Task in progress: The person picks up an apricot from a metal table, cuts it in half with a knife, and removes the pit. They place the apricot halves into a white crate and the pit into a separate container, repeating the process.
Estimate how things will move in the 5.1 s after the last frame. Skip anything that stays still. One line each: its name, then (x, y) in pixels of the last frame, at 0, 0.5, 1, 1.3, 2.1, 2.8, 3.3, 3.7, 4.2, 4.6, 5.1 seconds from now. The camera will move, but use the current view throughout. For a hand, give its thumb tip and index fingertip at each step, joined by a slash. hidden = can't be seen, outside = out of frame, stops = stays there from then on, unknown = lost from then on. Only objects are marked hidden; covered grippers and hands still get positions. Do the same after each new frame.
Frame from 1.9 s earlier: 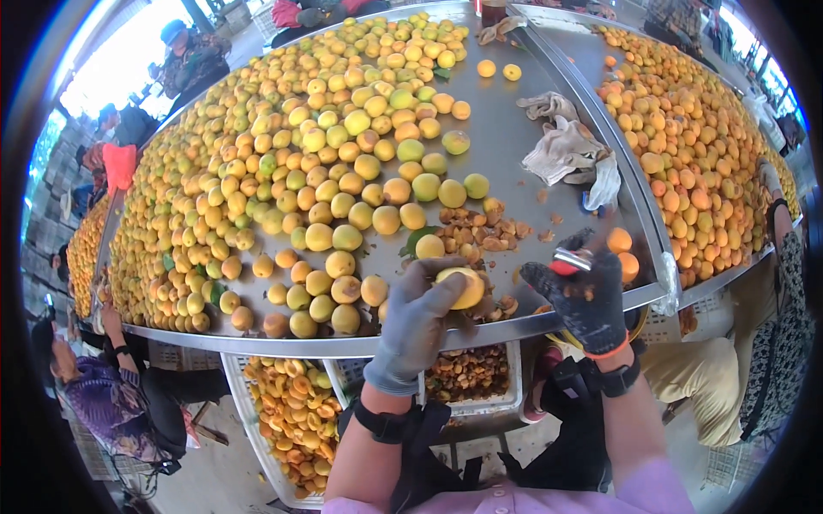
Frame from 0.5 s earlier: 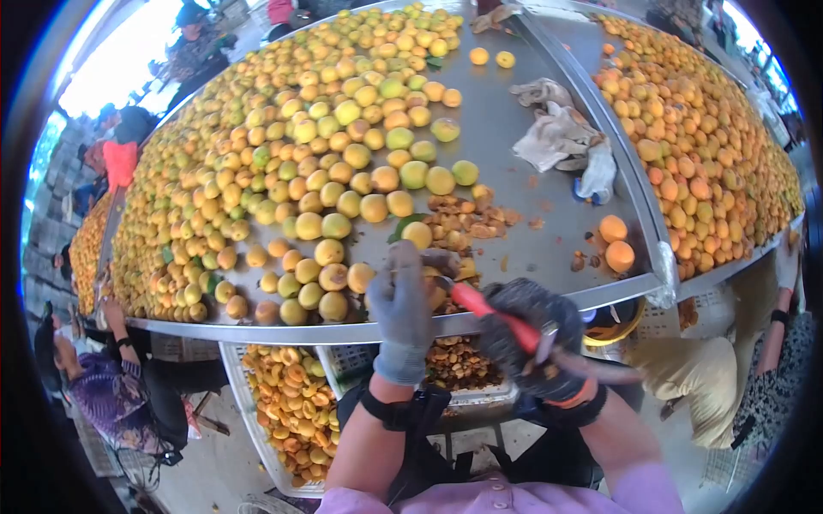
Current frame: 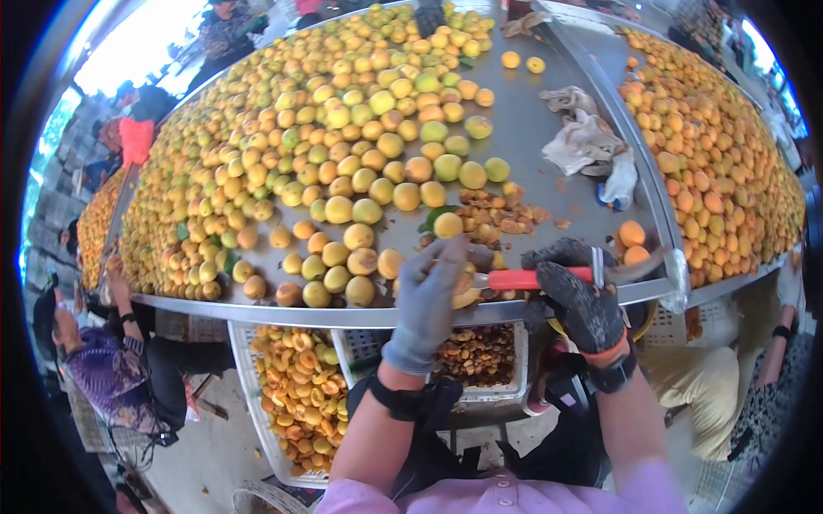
red-handled pitting knife: (566, 276) (544, 285) (549, 276) (547, 275) (551, 276) (519, 270) (472, 282) (454, 287) (511, 234) (545, 251) (549, 227)
yellow apricot half: (463, 288) (461, 300) (459, 291) (469, 285) (459, 282) (461, 258) (446, 260) (433, 262) (416, 264) (351, 271) hidden
left hand: (463, 242)/(482, 251) (475, 264)/(480, 275) (477, 278)/(473, 256) (473, 250)/(485, 262) (477, 277)/(470, 255) (461, 233)/(472, 234) (471, 266)/(470, 230) (443, 249)/(446, 234) (397, 221)/(429, 239) (346, 252)/(352, 231) (281, 371)/(249, 338)
right hand: (541, 272)/(535, 264) (514, 282)/(511, 278) (507, 279)/(507, 274) (505, 271)/(508, 274) (516, 263)/(513, 262) (490, 266)/(494, 253) (471, 289)/(467, 249) (462, 296)/(462, 258) (490, 250)/(507, 226) (524, 236)/(527, 235) (532, 247)/(548, 240)

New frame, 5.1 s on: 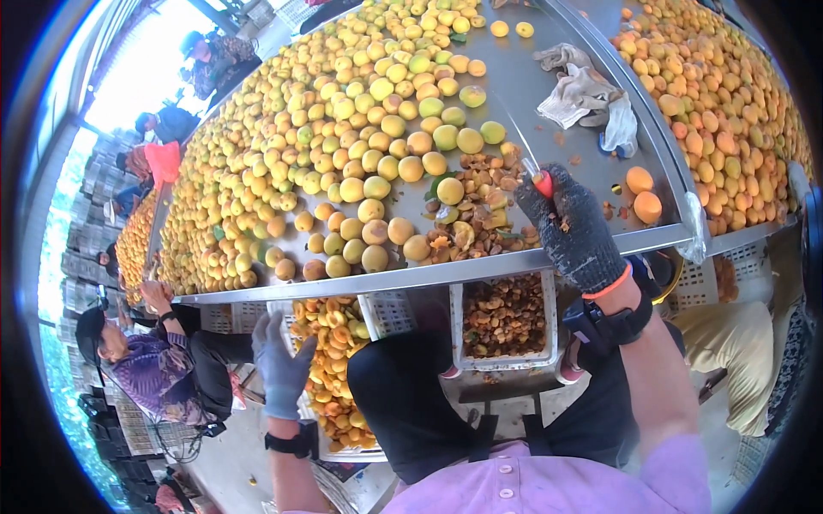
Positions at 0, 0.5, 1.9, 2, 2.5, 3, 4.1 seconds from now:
red-handled pitting knife: (538, 176) (529, 172) (433, 448) (425, 448) (459, 469) (498, 449) (507, 448)
yellow apricot with pit: (400, 231) hidden (390, 482) (379, 488) (406, 489) (463, 492) (462, 494)
left hand: (313, 338)/(283, 310) (395, 227)/(389, 199) (333, 462)/(414, 443) (319, 461)/(401, 448) (312, 457)/(417, 455) (388, 495)/(477, 431) outside/(472, 422)
right hand: (521, 196)/(540, 189) (523, 192)/(538, 177) (429, 474)/(447, 453) (415, 487)/(423, 461) (450, 491)/(466, 475) (487, 480)/(506, 457) (494, 481)/(503, 457)

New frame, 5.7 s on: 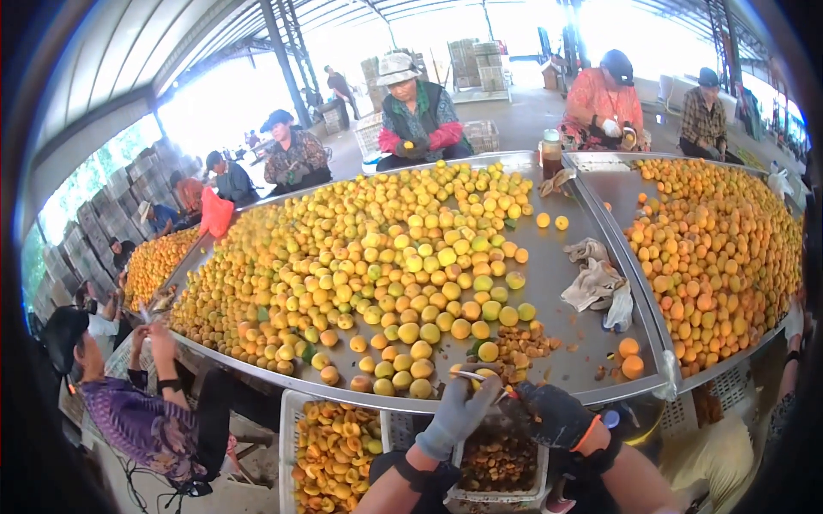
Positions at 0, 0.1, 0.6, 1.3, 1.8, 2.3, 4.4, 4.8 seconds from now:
red-handled pitting knife: (504, 388) (509, 385) (520, 354) (528, 342) (525, 373) (523, 381) (518, 357) (533, 365)
yellow apricot with pit: (482, 379) (468, 369) (507, 370) (506, 361) (495, 352) (490, 354) (503, 389) (508, 396)
left hand: (488, 376)/(490, 370) (467, 359)/(479, 360) (520, 386)/(508, 358) (498, 355)/(516, 356) (482, 346)/(495, 333) (470, 342)/(495, 338) (496, 368)/(500, 369) (503, 385)/(518, 382)
right hand: (516, 418)/(518, 405) (520, 410)/(524, 399) (497, 383)/(507, 351) (518, 358)/(520, 355) (522, 387)/(528, 382) (519, 394)/(531, 389) (502, 404)/(502, 368) (509, 403)/(508, 385)

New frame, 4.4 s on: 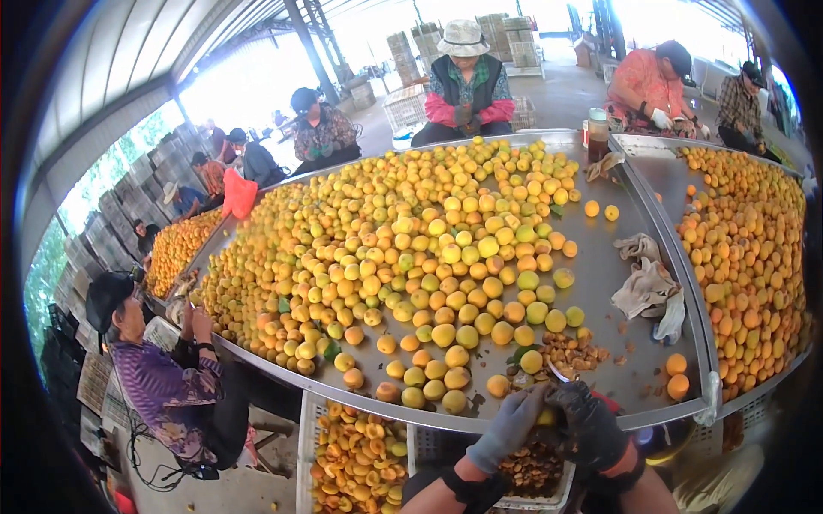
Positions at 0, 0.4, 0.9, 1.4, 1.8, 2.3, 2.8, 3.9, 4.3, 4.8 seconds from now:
red-handled pitting knife: (568, 384) (580, 386) (595, 397) (595, 397) (595, 397) (579, 386) (626, 371) (599, 396) (590, 411) (596, 410)
yellow apricot with pit: (545, 414) (549, 419) (545, 417) (539, 414) (528, 428) (522, 380) (500, 387) (515, 391) (514, 391) (514, 397)
left hand: (541, 392)/(544, 390) (546, 408)/(560, 402) (526, 374)/(535, 381) (396, 405)/(390, 398) (447, 431)/(451, 409) (502, 347)/(527, 354) (507, 376)/(498, 357) (524, 388)/(510, 354) (529, 390)/(513, 351) (535, 402)/(521, 357)
right hand: (545, 436)/(551, 397) (549, 427)/(550, 408) (552, 399)/(562, 378) (549, 421)/(541, 396) (540, 431)/(541, 408) (588, 402)/(589, 389) (603, 384)/(618, 377) (593, 397)/(602, 383) (564, 414)/(575, 399) (575, 407)/(572, 401)

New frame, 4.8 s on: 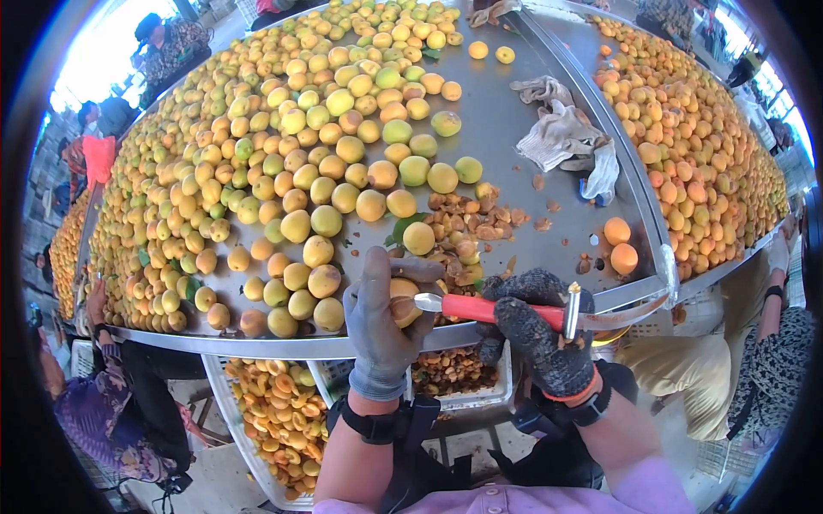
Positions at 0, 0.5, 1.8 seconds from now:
red-handled pitting knife: (540, 315) (537, 316) (494, 273)
yellow apricot with pit: (403, 302) (412, 298) (426, 271)
left hand: (438, 301)/(395, 238) (396, 258)/(435, 276) (416, 230)/(437, 240)
right hand: (501, 311)/(494, 298) (512, 304)/(508, 291) (495, 258)/(483, 262)

